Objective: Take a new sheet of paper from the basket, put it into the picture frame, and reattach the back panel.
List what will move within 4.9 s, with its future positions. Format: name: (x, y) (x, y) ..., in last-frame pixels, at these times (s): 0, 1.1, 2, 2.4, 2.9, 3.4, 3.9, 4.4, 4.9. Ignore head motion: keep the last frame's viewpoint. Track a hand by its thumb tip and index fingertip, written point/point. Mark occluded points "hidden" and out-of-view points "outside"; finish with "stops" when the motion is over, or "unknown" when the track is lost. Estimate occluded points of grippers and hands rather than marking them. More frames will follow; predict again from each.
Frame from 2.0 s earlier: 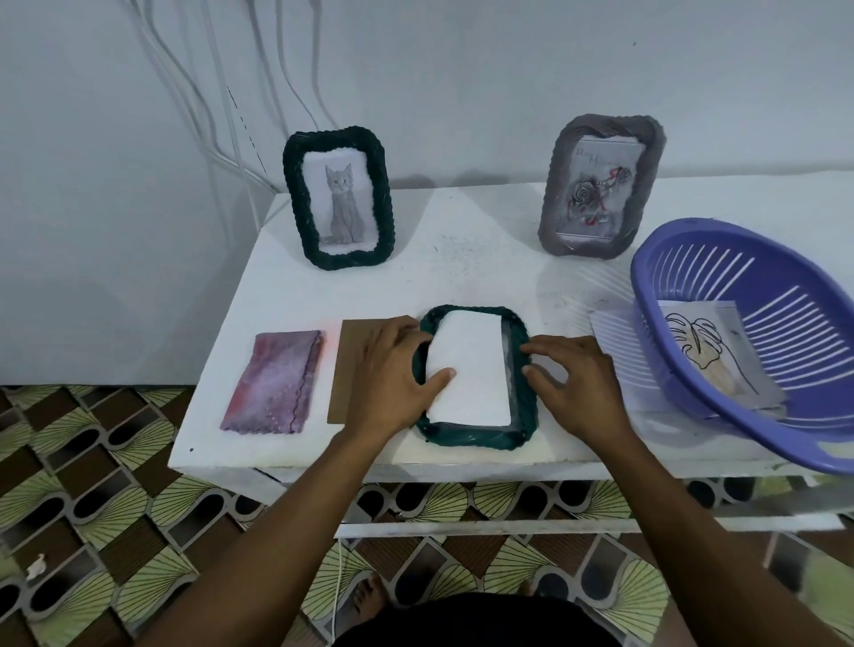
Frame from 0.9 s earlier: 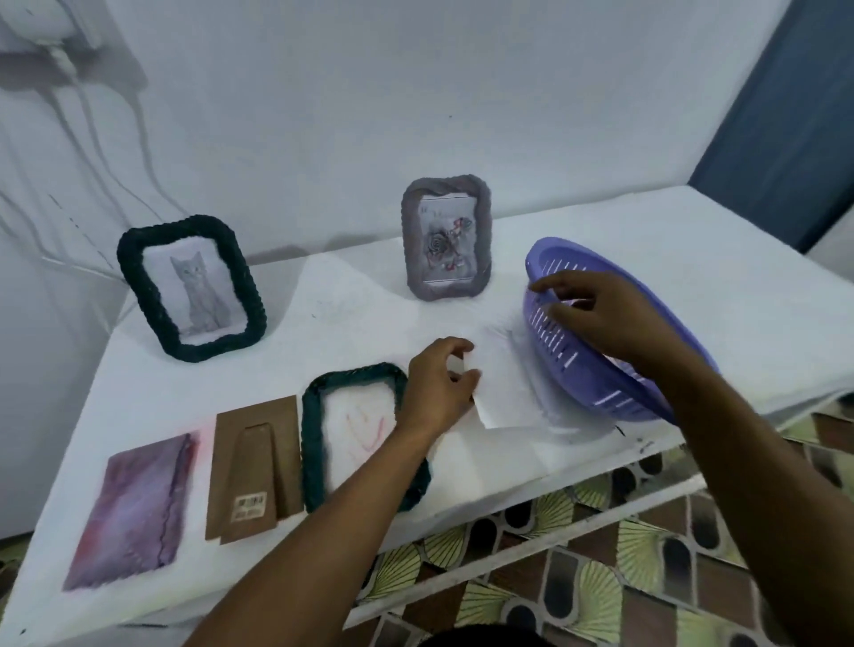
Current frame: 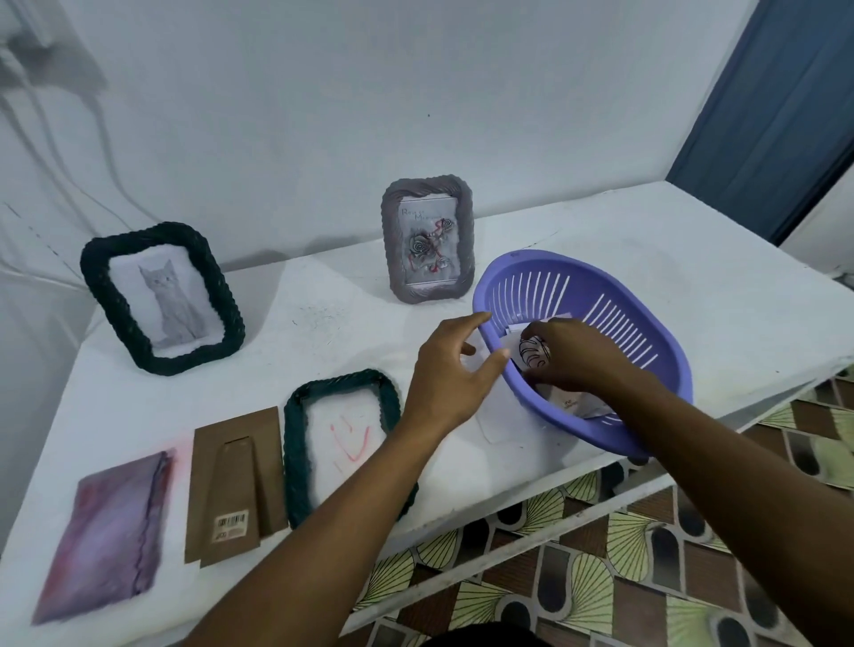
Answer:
brown cardboard back panel: (236, 483) (236, 483) (236, 483) (236, 483) (249, 470) (254, 454) (353, 420) (357, 431) (359, 434)
paper with leaf drawing: (544, 363) (347, 452) (345, 450) (348, 436) (346, 438) (346, 438) hidden hidden hidden
left hand: (507, 345)/(490, 312) (313, 444)/(307, 416) (317, 451)/(309, 415) (317, 438)/(308, 405) (262, 461)/(222, 429) (258, 460)/(207, 417) (302, 422)/(301, 390) (307, 441)/(307, 410) (310, 443)/(308, 416)
right hand: (521, 372)/(526, 335) (375, 422)/(365, 407) (380, 434)/(379, 408) (379, 420)/(377, 396) (380, 410)/(379, 379) (362, 403)/(354, 373) (371, 391)/(361, 376) (375, 405)/(363, 388) (377, 423)/(374, 405)

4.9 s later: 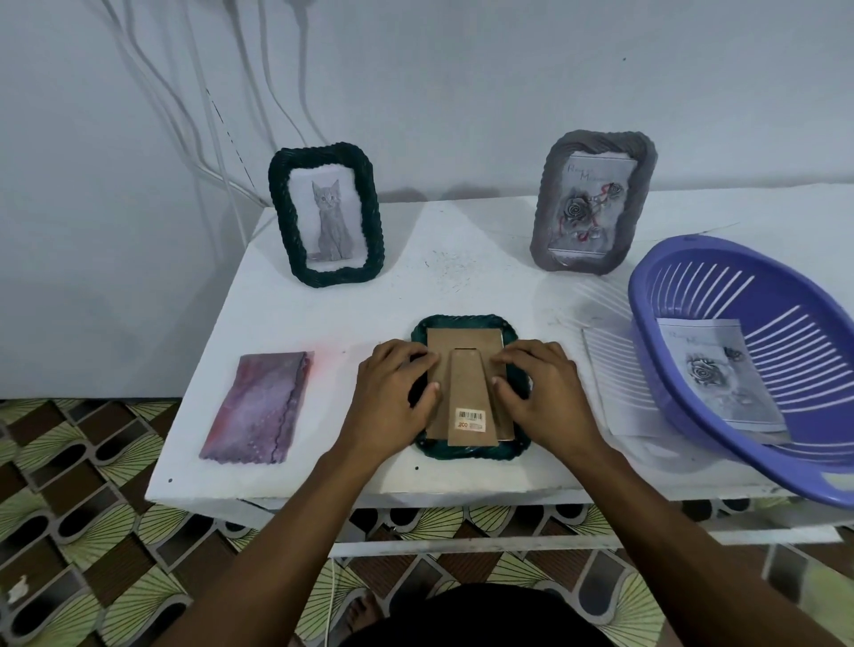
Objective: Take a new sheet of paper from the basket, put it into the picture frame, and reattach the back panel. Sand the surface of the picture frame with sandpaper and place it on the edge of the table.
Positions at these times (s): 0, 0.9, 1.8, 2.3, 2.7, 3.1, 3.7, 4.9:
green woven picture frame: (468, 387) (473, 388) (453, 385) (428, 371) (434, 368) (365, 340) (418, 360) (434, 378)
brown cardboard back panel: (468, 386) (473, 388) (455, 380) (432, 367) (431, 360) (362, 347) hidden hidden
paper with leaf drawing: hidden hidden hidden hidden hidden hidden (429, 351) (443, 374)
purple-pink folded sanding cloth: (258, 407) (258, 407) (258, 407) (258, 407) (258, 407) (258, 407) (258, 407) (394, 352)
left hand: (432, 380)/(433, 355) (437, 339)/(435, 328) (424, 435)/(422, 386) (411, 370)/(414, 336) (508, 400)/(496, 357) (385, 345)/(386, 302) (394, 377)/(395, 329) (400, 362)/(410, 338)
right hand: (497, 379)/(497, 362) (497, 341)/(498, 328) (492, 431)/(488, 395) (509, 384)/(509, 356) (525, 383)/(523, 360) (478, 355)/(469, 340) (469, 360)/(470, 328) (487, 378)/(484, 355)

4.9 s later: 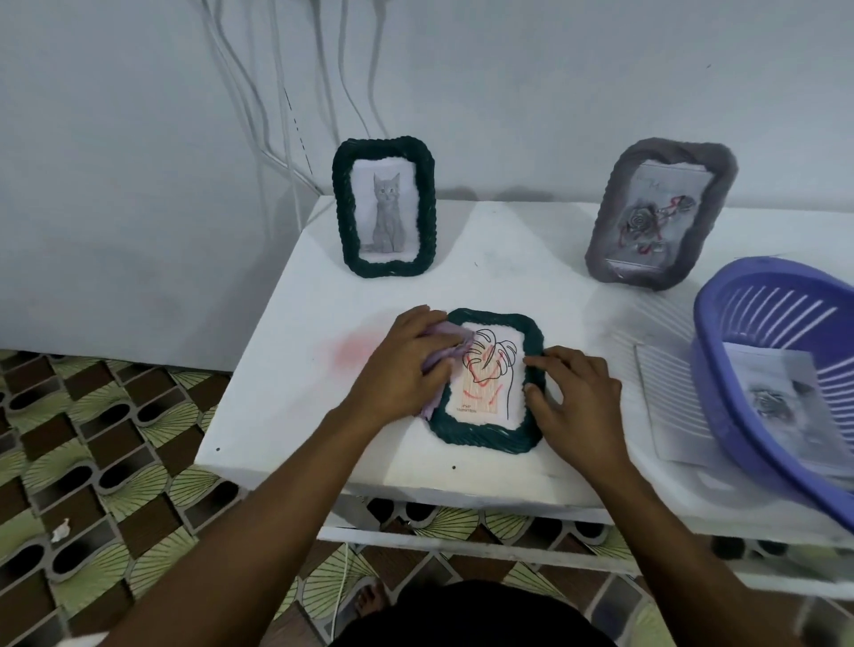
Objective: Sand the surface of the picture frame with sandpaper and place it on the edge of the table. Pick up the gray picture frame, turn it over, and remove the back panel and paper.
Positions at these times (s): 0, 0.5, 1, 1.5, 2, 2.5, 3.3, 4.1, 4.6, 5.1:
green woven picture frame: (486, 380) (488, 380) (489, 381) (489, 380) (490, 381) (487, 380) (528, 253) (523, 205) stops
paper with leaf drawing: (486, 376) (492, 378) (495, 380) (491, 374) (490, 377) (487, 376) (529, 252) (524, 204) stops
purple-pink folded sanding cloth: (440, 350) (469, 356) (481, 364) (458, 402) (343, 369) (305, 378) stops
left hand: (446, 361)/(457, 337) (475, 371)/(484, 354) (489, 375)/(499, 359) (470, 410)/(484, 392) (348, 358)/(356, 340) (387, 395)/(372, 333) (488, 268)/(513, 236) (491, 227)/(516, 188) (604, 255)/(621, 212) (607, 242)/(627, 194)
right hand: (532, 386)/(530, 362) (532, 385)/(529, 364) (534, 385)/(530, 362) (534, 384)/(531, 362) (534, 385)/(532, 362) (531, 385)/(531, 361) (575, 257)/(577, 229) (565, 215)/(563, 194) (714, 167)/(705, 156) (736, 196)/(734, 155)

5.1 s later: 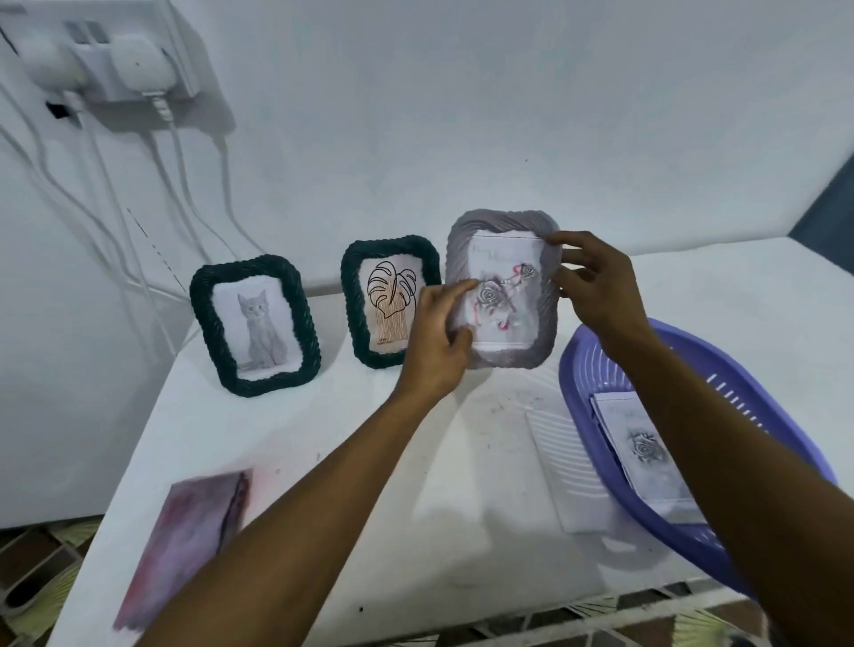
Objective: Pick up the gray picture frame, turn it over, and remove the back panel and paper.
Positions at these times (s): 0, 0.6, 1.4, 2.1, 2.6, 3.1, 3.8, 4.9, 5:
gray woven picture frame: (503, 288) (401, 395) (385, 423) (412, 515) (419, 509) (419, 508) (409, 516) (419, 508) (418, 508)
brown cardboard back panel: hidden hidden (374, 442) (403, 534) (411, 522) (411, 520) (401, 535) (405, 540) (409, 529)
paper with rose print: (503, 289) (399, 394) hidden hidden hidden hidden hidden hidden hidden
left hand: (470, 328)/(474, 284) (381, 460)/(369, 392) (362, 512)/(335, 439) (368, 607)/(355, 523) (364, 451)/(368, 425) (371, 439)/(367, 413) (378, 634)/(373, 584) (441, 541)/(420, 479) (449, 531)/(417, 469)
right hand: (562, 273)/(549, 242) (431, 337)/(427, 310) (421, 437)/(412, 405) (447, 544)/(439, 504) (448, 440)/(438, 415) (439, 433)/(436, 411) (468, 616)/(462, 574) (478, 498)/(467, 472) (476, 497)/(464, 472)

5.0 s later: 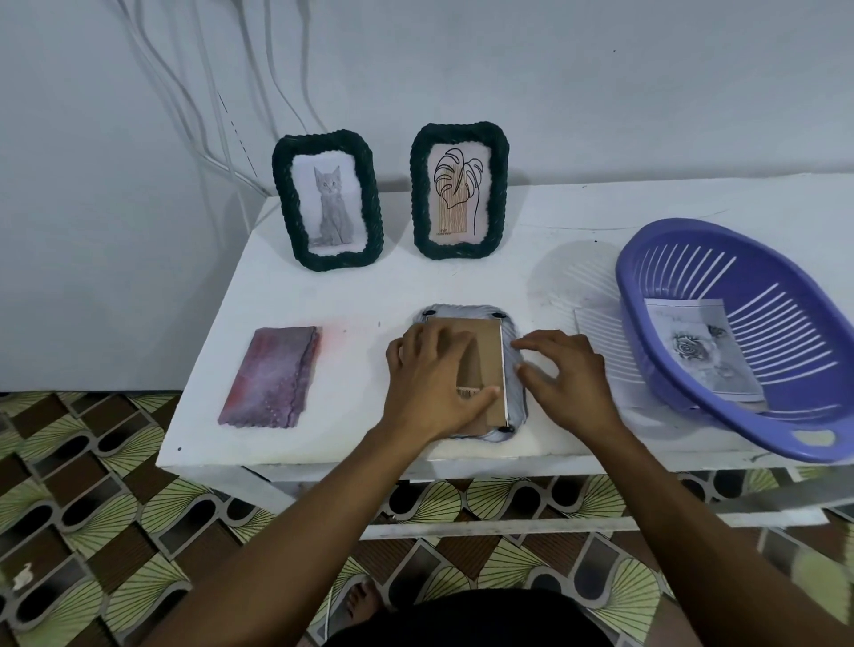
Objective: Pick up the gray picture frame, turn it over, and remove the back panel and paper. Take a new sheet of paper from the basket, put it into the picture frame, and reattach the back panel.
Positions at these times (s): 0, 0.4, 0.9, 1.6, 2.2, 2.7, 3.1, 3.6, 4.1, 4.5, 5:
brown cardboard back panel: (464, 374) (463, 365) (389, 348) (361, 369) (354, 376) stops
paper with rose print: hidden hidden (465, 370) (465, 370) (452, 370) (444, 373) (433, 370) (570, 335) (636, 365) (620, 371) (620, 371)
purple plastic basket: (735, 337) (735, 337) (735, 337) (735, 337) (735, 337) (735, 337) (735, 337) (746, 332) (765, 333) (740, 340) (740, 340)
left hand: (497, 385)/(470, 338) (486, 382)/(466, 335) (415, 356)/(393, 312) (382, 372)/(372, 347) (438, 359)/(418, 318) (415, 354)/(411, 334) (403, 343)/(423, 322) (539, 329)/(545, 298) (607, 356)/(607, 319) (625, 310)/(603, 278) (665, 327)/(644, 285)
right hand: (522, 366)/(513, 346) (520, 365)/(511, 347) (499, 363)/(496, 344) (509, 356)/(501, 334) (513, 357)/(507, 328) (513, 357)/(508, 326) (512, 352)/(504, 322) (635, 318)/(624, 296) (658, 309)/(644, 288) (680, 315)/(682, 292) (677, 335)/(678, 305)

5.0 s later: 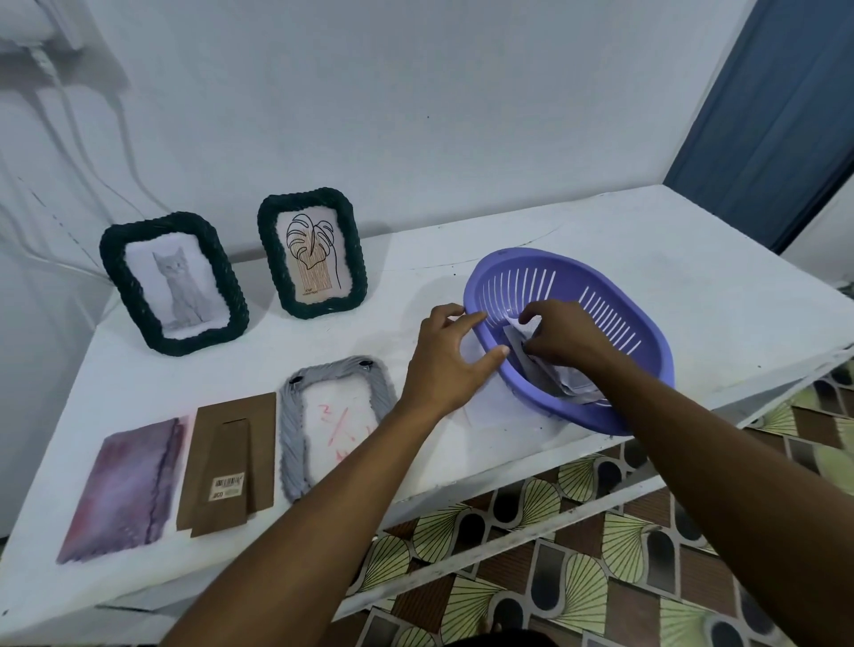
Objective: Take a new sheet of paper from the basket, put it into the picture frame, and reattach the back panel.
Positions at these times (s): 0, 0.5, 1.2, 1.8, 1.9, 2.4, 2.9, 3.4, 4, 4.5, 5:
brown cardboard back panel: (228, 462) (228, 462) (228, 462) (228, 462) (228, 462) (228, 462) (223, 463) (281, 414) (331, 424) (337, 432) (343, 423)
paper with rose print: (550, 358) (551, 351) (344, 376) (317, 433) (315, 433) (305, 439) (305, 439) (305, 439) hidden hidden hidden
left hand: (503, 344)/(482, 311) (503, 345)/(482, 311) (320, 356)/(320, 334) (310, 424)/(304, 398) (306, 422)/(303, 398) (291, 416)/(285, 395) (242, 459)/(204, 431) (305, 409)/(271, 377) (301, 422)/(300, 391) (306, 433)/(302, 406) (297, 388)/(296, 373)
right hand: (526, 346)/(522, 320) (523, 340)/(528, 316) (390, 347)/(384, 328) (367, 420)/(368, 404) (365, 422)/(366, 405) (366, 412)/(366, 389) (370, 405)/(369, 382) (320, 383)/(316, 358) (361, 385)/(354, 366) (368, 412)/(363, 394) (368, 377)/(364, 363)

